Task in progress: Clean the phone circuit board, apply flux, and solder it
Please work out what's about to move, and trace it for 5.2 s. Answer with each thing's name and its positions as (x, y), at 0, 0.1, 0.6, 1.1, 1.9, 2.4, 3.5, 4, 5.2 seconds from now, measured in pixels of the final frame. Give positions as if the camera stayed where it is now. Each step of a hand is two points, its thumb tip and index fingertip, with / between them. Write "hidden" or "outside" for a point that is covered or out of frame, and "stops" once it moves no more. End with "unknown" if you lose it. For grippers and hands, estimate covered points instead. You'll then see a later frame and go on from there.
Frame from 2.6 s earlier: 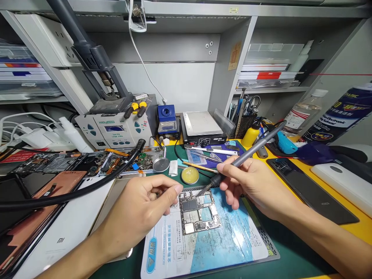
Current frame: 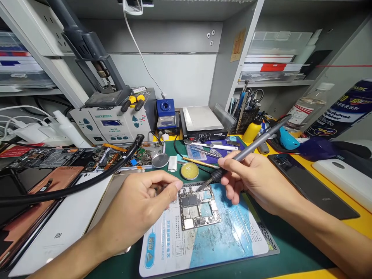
grey soldering iron: (243, 153) (243, 154) (243, 154) (244, 154) (244, 154) (244, 154) (246, 153) (245, 153) (251, 158)
right hand: (213, 162)/(224, 173) (213, 162)/(224, 172) (213, 161)/(223, 172) (213, 161)/(224, 174) (213, 162)/(222, 172) (213, 161)/(224, 174) (214, 162)/(227, 174) (213, 164)/(225, 172) (220, 173)/(228, 174)

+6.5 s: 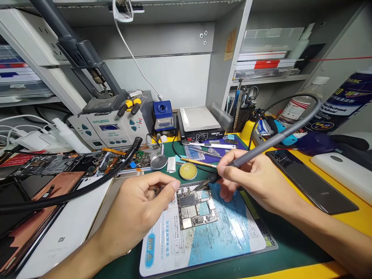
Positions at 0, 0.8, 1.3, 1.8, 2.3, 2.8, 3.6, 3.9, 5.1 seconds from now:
right hand: (216, 173)/(221, 175) (215, 171)/(221, 172) (210, 169)/(225, 172) (213, 167)/(221, 174) (215, 175)/(221, 175) (215, 170)/(222, 174) (210, 167)/(224, 172) stops

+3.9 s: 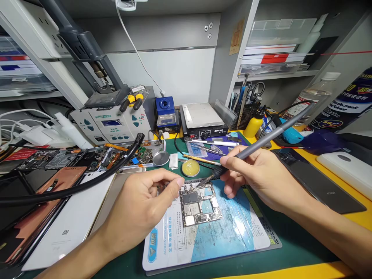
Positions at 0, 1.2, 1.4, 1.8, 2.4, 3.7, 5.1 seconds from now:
right hand: (213, 163)/(228, 168) (212, 163)/(228, 169) (213, 164)/(227, 169) (214, 165)/(228, 169) (221, 166)/(226, 170) (216, 166)/(229, 168) (218, 161)/(226, 168)

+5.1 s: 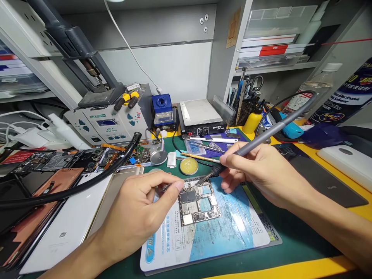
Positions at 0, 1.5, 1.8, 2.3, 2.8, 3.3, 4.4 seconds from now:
grey soldering iron: (247, 148) (247, 151) (246, 154) (250, 150) (250, 152) (251, 155) (258, 159)
left hand: (181, 184)/(181, 191) (176, 179)/(175, 186) stops
right hand: (216, 158)/(224, 165) (217, 161)/(225, 168) (217, 166)/(222, 170) (218, 158)/(227, 167) (220, 163)/(226, 170) (219, 167)/(223, 171) (221, 171)/(227, 178)

